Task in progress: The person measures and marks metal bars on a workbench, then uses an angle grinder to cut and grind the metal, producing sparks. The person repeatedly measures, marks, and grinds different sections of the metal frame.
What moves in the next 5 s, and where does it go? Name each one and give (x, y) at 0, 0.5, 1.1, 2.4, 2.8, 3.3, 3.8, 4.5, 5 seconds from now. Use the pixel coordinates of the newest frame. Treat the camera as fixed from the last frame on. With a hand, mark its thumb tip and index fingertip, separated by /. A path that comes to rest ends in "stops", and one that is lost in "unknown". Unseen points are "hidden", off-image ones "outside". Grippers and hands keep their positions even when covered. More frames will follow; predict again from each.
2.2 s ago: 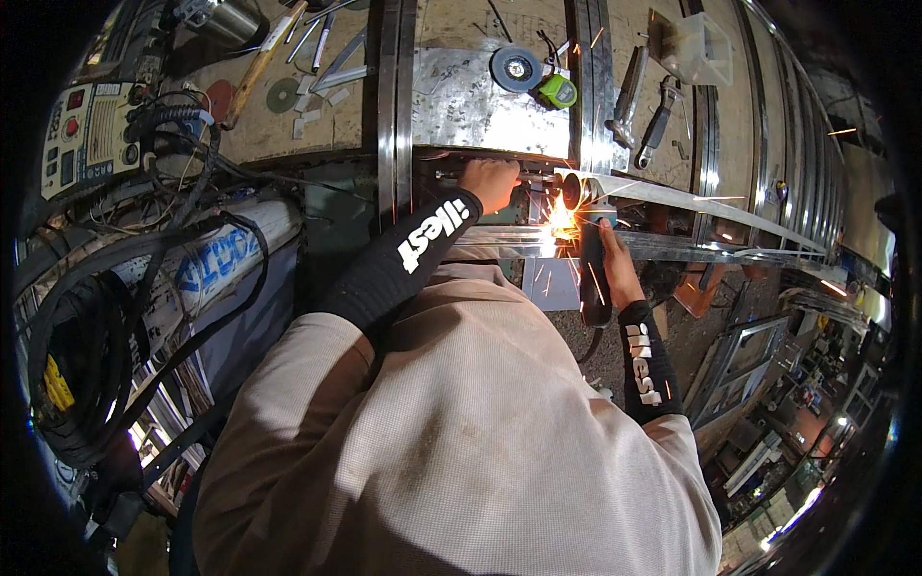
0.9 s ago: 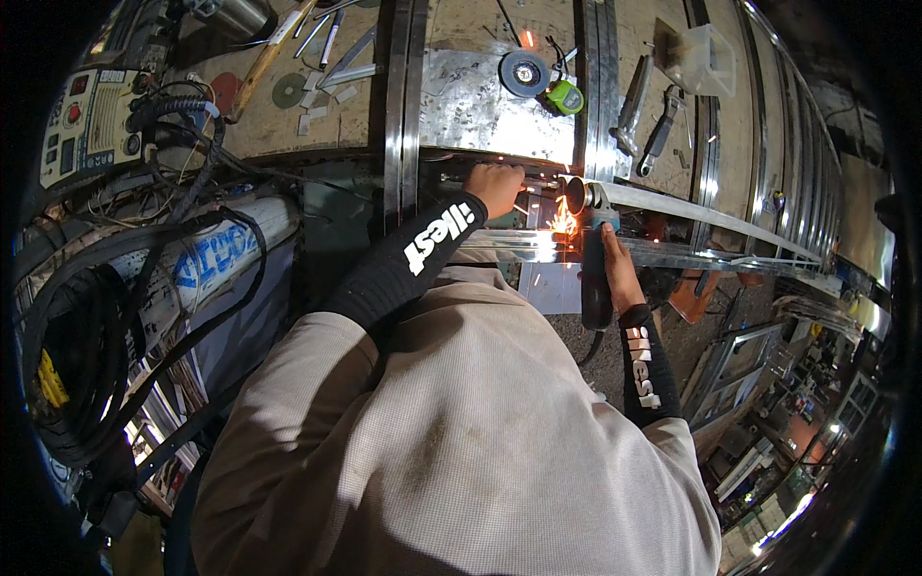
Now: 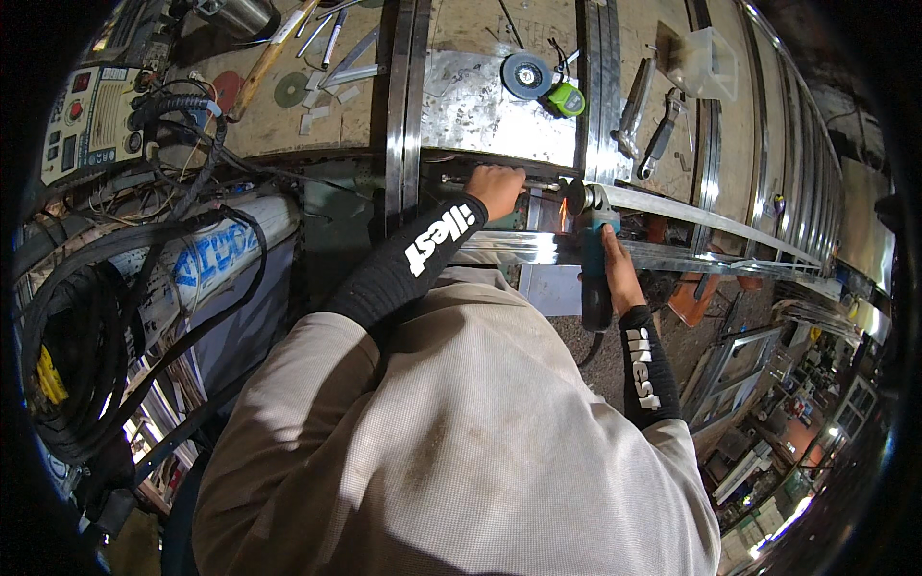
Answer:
teal and black angle grinder: (595, 249) (595, 248) (596, 248) (599, 243) (599, 244) (600, 243) (597, 248) (616, 238) (598, 233)
steel locking pliers: (532, 184) (533, 184) (533, 185) (535, 186) (535, 187) (533, 187) (532, 189) (524, 178) (511, 163)
small flat metal piece: hidden hidden hidden hidden hidden hidden hidden (560, 177) (553, 159)
left hand: (519, 191)/(512, 184) (519, 190)/(512, 185) (517, 192)/(513, 185) (517, 192)/(514, 185) (516, 194)/(515, 187) (517, 193)/(515, 186) (516, 195)/(513, 186) (513, 187)/(503, 177) (476, 175)/(489, 152)
right hand: (608, 226)/(590, 233) (608, 226)/(589, 237) (607, 223)/(590, 232) (611, 216)/(591, 234) (613, 216)/(592, 229) (613, 213)/(593, 231) (612, 219)/(591, 234) (637, 225)/(616, 225) (608, 223)/(594, 223)

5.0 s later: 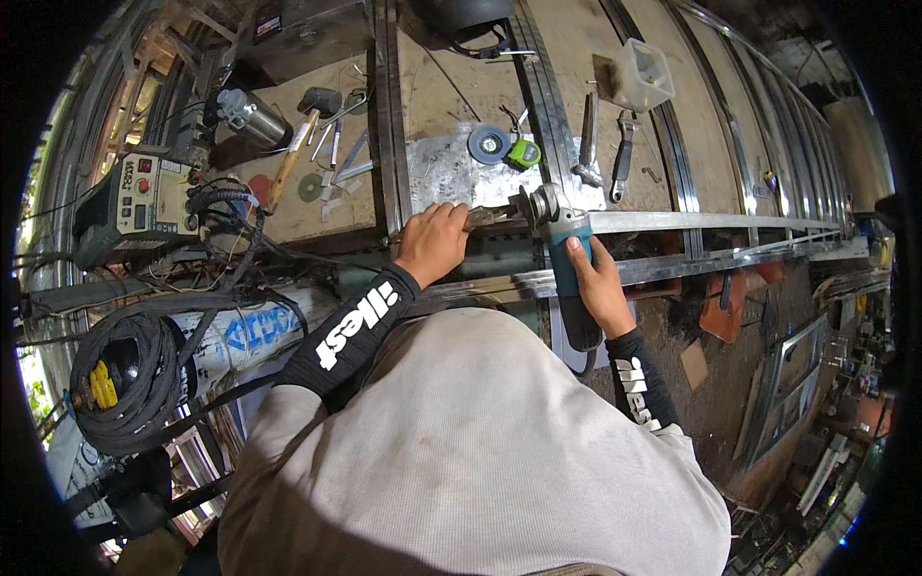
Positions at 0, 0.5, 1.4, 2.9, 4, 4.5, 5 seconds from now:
teal and black angle grinder: (569, 255) (563, 253) (549, 253) (499, 240) (462, 165) (448, 174) (448, 174)
steel locking pliers: (483, 216) (475, 218) (415, 227) (375, 265) (341, 245) (362, 236) (354, 240)
small flat metal piece: (516, 203) (507, 203) (433, 180) (380, 207) (331, 204) (348, 196) hidden
left hand: (457, 232)/(463, 211) (451, 234)/(453, 215) (416, 216)/(425, 221) (367, 252)/(393, 253) (349, 258)/(351, 252) (374, 243)/(377, 241) (362, 273)/(367, 272)
right hand: (571, 241)/(568, 249) (564, 240)/(560, 247) (530, 275)/(550, 238) (500, 227)/(501, 232) (462, 209)/(479, 191) (364, 258)/(375, 275) (354, 260)/(353, 271)

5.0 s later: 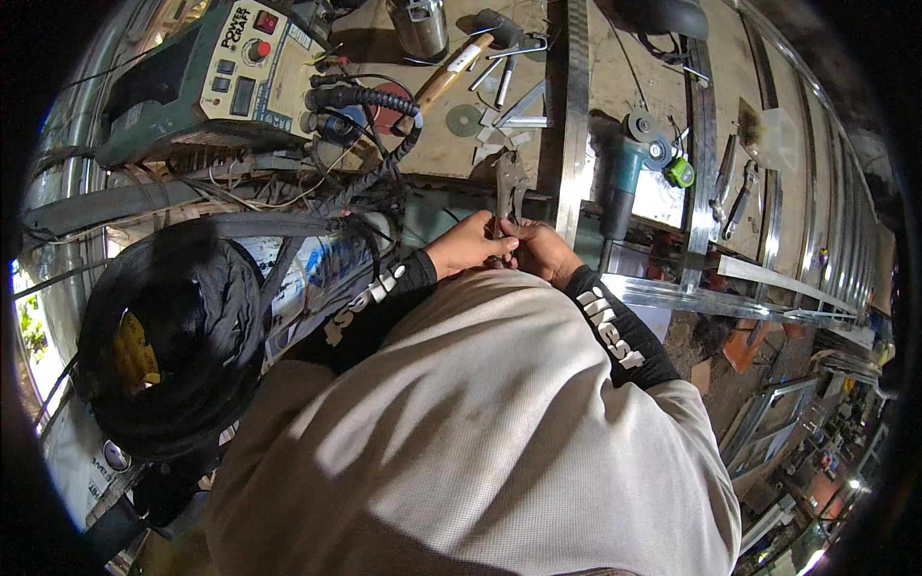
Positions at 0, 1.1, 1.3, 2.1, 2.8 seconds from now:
teal and black angle grinder: (627, 170) (627, 170) (627, 170) (623, 162) (448, 155)
steel locking pliers: (509, 197) (484, 164) (490, 154) (440, 120) hidden
left hand: (514, 238)/(511, 235) (462, 214)/(470, 203) (481, 206)/(488, 203) (431, 163)/(421, 134) (458, 158)/(449, 115)
right hand: (504, 219)/(498, 231) (512, 206)/(496, 202) (481, 194)/(486, 175) (602, 202)/(623, 203) (497, 196)/(505, 192)

